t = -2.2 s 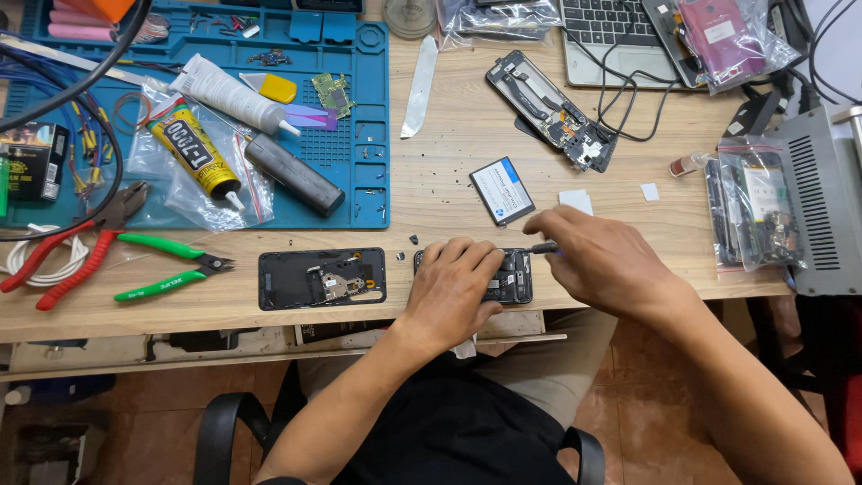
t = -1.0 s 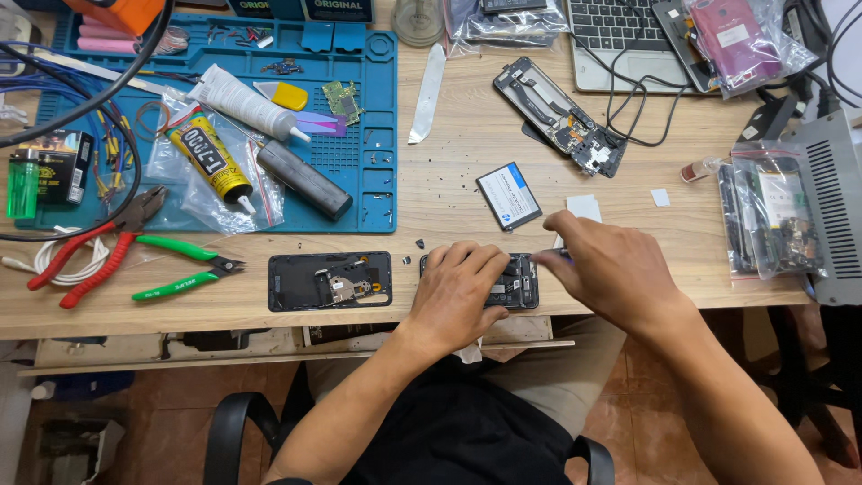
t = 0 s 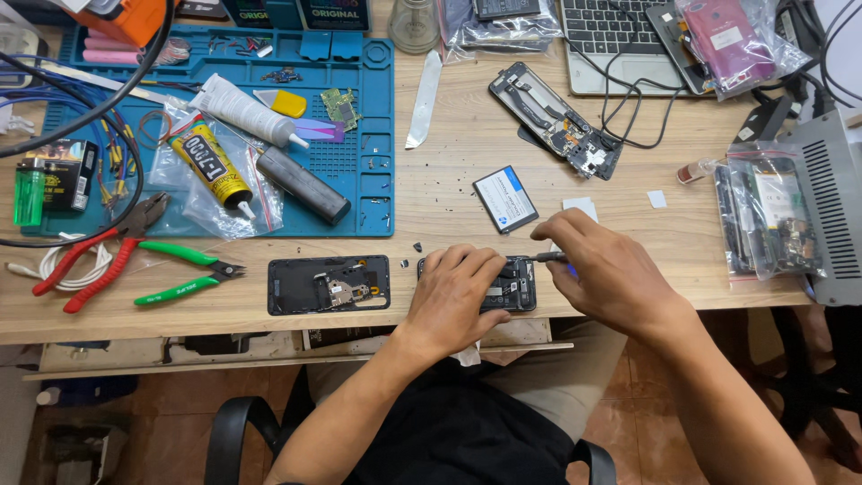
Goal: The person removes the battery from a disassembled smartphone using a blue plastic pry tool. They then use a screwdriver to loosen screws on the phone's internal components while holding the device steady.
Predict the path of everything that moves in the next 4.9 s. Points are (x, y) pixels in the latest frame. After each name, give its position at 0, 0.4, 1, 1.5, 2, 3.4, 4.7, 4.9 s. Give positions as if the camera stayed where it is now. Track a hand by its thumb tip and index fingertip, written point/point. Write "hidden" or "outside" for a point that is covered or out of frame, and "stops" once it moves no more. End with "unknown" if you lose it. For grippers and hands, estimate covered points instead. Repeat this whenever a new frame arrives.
gray precision screwdriver: (555, 257) (557, 257) (571, 277) (579, 264) (571, 264) (558, 261) (566, 262) (565, 262)
left hand: (506, 317)/(504, 262) (514, 306)/(505, 254) (473, 284)/(468, 282) (361, 279)/(352, 279) (398, 292)/(383, 260) (494, 321)/(500, 267) stops
right hand: (546, 261)/(542, 232) (554, 262)/(555, 245) (569, 285)/(575, 278) (569, 266)/(575, 265) (560, 269)/(565, 265) (554, 265)/(548, 241) (558, 271)/(554, 240) (559, 271)/(553, 243)

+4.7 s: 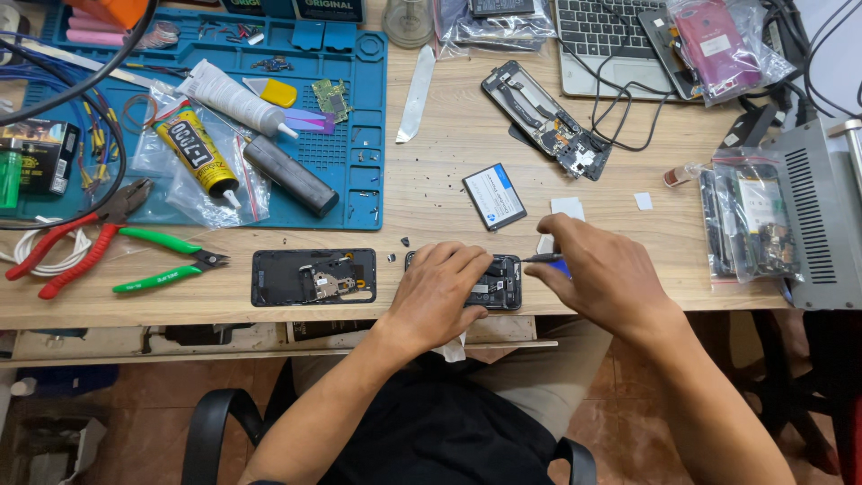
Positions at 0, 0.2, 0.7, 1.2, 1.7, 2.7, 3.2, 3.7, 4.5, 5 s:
gray precision screwdriver: (552, 257) (551, 257) (563, 261) (557, 278) (542, 279) (546, 272) (537, 275) (545, 273) (553, 276) (566, 275)
left hand: (481, 314)/(491, 260) (480, 312)/(490, 259) (499, 293)/(497, 249) (501, 284)/(497, 283) (498, 285)/(494, 284) (498, 290)/(495, 286) (497, 289)/(496, 287) (497, 291)/(497, 287) (499, 289)/(497, 287) (498, 280)/(497, 277)
right hand: (544, 266)/(541, 235) (544, 265)/(540, 239) (556, 268)/(553, 253) (552, 279)/(555, 275) (547, 280)/(549, 283) (539, 275)/(539, 258) (535, 276)/(541, 256) (535, 281)/(534, 256) (546, 277)/(544, 254) (564, 281)/(565, 270)

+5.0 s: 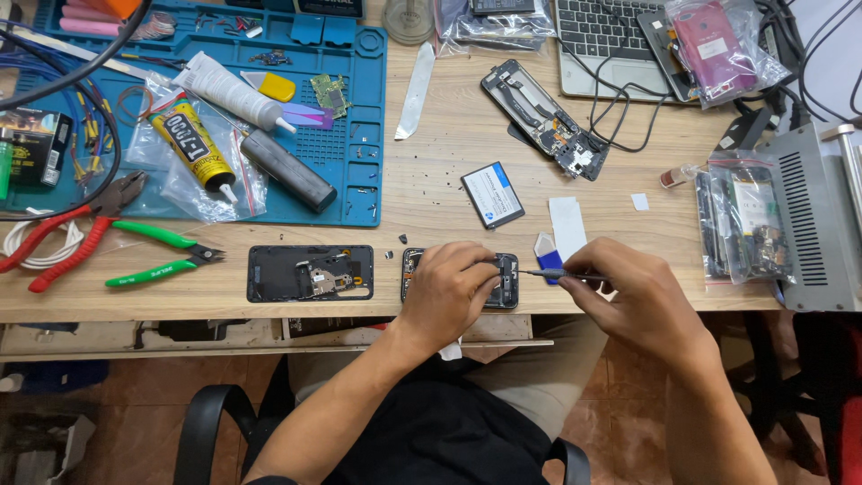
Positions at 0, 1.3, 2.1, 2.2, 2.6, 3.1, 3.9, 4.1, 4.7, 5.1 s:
gray precision screwdriver: (566, 275) (553, 274) (546, 283) (546, 283) (521, 273) (521, 272) (527, 277) (540, 278) (543, 280) (558, 285)
left hand: (497, 279)/(496, 276) (282, 270)/(282, 265) (274, 265)/(279, 251) (280, 262)/(284, 256) (479, 314)/(490, 269) (486, 313)/(497, 270) (486, 313)/(497, 270) (487, 312)/(498, 270) (497, 308)/(500, 269) (507, 293)/(503, 277)
right hand: (563, 281)/(565, 271) (550, 277)/(557, 268) (543, 285)/(548, 281) (543, 285)/(548, 281) (533, 282)/(532, 275) (524, 280)/(526, 258) (536, 277)/(528, 257) (534, 283)/(528, 257) (538, 282)/(537, 262) (556, 293)/(555, 283)

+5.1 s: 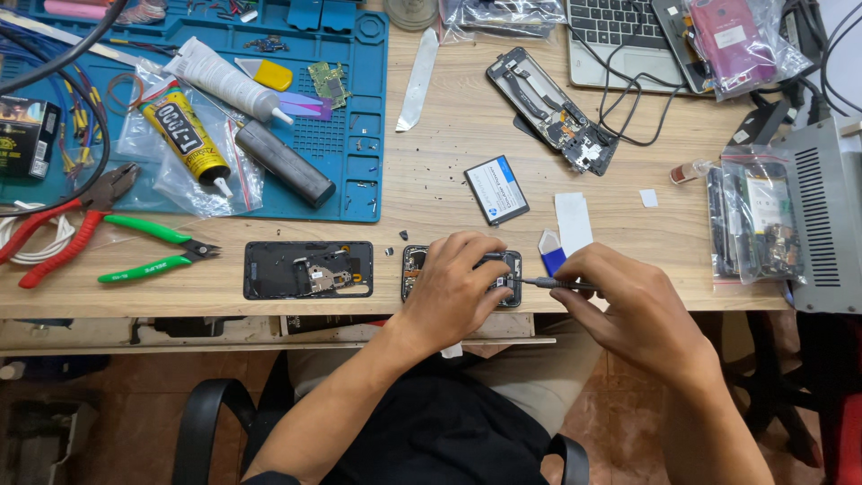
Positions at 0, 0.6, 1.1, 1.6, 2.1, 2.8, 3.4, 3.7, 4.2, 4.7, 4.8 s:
gray precision screwdriver: (560, 283) (559, 287) (543, 287) (547, 286) (534, 287) (549, 288) (548, 288) (556, 292) stops
right hand: (558, 291)/(557, 281) (555, 290)/(559, 288) (543, 292)/(540, 282) (542, 288)/(538, 272) (539, 296)/(539, 269) (546, 291)/(546, 273) (545, 293)/(545, 262) (547, 297)/(541, 270) (548, 301)/(547, 273) (554, 295)/(549, 274) (554, 303)/(548, 276)

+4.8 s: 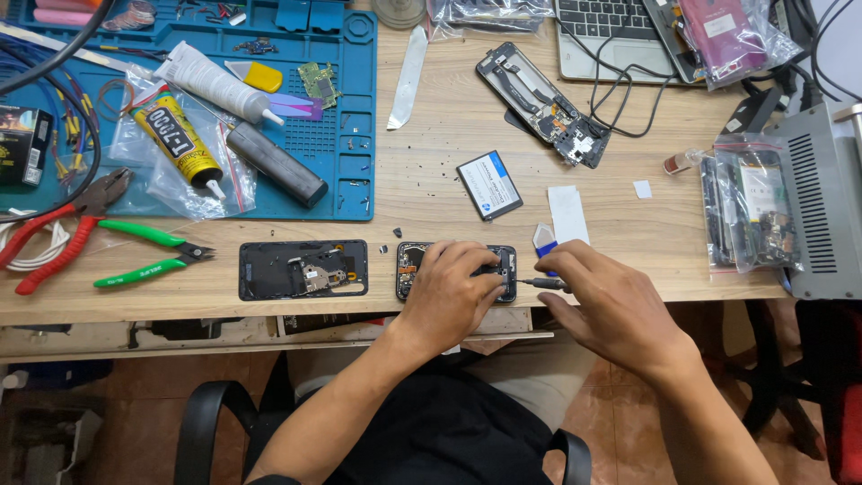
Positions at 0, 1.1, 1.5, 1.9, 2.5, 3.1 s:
gray precision screwdriver: (552, 283) (562, 268) (563, 272) (551, 286) (549, 308) (531, 303)
left hand: (501, 286)/(500, 283) (297, 282)/(290, 282) (264, 279)/(257, 264) (275, 278)/(268, 282) (490, 309)/(498, 268) (490, 304)/(496, 265)
right hand: (548, 296)/(541, 270) (563, 283)/(566, 270) (557, 287)/(560, 273) (547, 288)/(551, 283) (549, 309)/(556, 307) (537, 308)/(547, 311)

